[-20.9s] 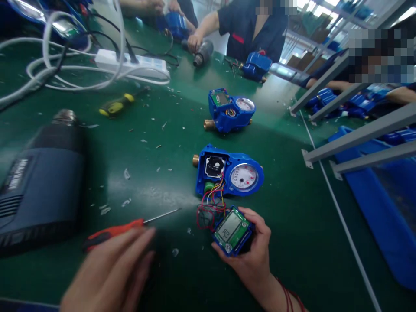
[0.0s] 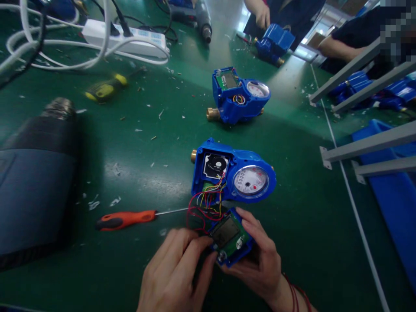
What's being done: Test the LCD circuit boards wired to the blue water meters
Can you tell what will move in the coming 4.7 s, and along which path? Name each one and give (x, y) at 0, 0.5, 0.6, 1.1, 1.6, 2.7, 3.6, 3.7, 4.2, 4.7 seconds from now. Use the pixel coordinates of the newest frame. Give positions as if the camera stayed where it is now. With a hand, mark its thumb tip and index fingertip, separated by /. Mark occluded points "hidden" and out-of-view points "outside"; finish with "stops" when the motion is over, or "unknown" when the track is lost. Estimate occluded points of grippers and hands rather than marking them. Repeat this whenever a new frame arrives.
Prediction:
left hand: (207, 256)/(212, 244) (206, 252)/(211, 259) (202, 253)/(206, 261) (180, 252)/(189, 243) (202, 247)/(206, 244) (196, 230)/(209, 234) (198, 237)/(202, 217) (198, 236)/(200, 217) (200, 235)/(205, 216) (200, 235)/(205, 218)
right hand: (223, 262)/(245, 225) (221, 260)/(244, 223) (220, 256)/(246, 217) (218, 264)/(248, 217) (217, 272)/(248, 218) (217, 277)/(247, 219) (217, 265)/(244, 218) (216, 268)/(243, 217) (215, 282)/(241, 219) (218, 275)/(245, 221)

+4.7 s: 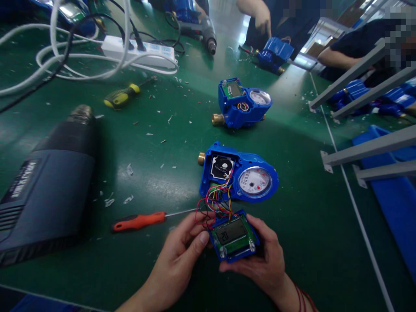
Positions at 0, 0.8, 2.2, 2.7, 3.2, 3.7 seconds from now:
left hand: (209, 231)/(212, 216) (212, 235)/(215, 222) (201, 228)/(210, 220) (206, 232)/(211, 221) (206, 232)/(210, 220) (189, 220)/(198, 208)
right hand: (226, 269)/(251, 218) (230, 280)/(252, 214) (223, 260)/(250, 213) (220, 261)/(247, 213) (220, 266)/(246, 213) (221, 276)/(247, 216)

